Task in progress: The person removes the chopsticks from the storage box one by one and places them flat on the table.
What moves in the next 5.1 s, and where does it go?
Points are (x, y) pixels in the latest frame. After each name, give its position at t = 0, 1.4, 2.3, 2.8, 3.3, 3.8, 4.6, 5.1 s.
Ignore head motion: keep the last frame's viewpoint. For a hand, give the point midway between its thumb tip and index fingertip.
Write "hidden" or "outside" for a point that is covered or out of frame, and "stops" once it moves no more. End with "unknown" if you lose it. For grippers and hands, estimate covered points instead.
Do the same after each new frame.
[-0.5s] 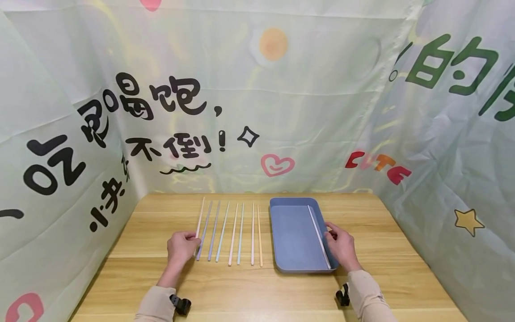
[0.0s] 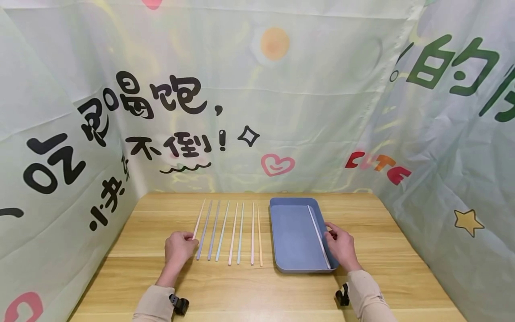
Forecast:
left hand: (197, 241) (252, 223) (303, 235) (317, 243) (330, 250) stops

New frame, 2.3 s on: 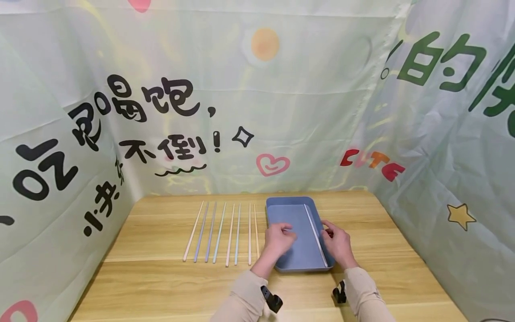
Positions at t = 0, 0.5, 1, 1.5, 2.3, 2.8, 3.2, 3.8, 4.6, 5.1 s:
pale pink chopstick: (315, 235) (315, 235) (315, 235) (315, 235) (314, 235) (315, 235) (308, 231) (294, 220) (244, 215) (213, 218)
left hand: (299, 234) (313, 242) (326, 248) (323, 250) (324, 252) (323, 250) (318, 248) (301, 236) (247, 229) (213, 233)

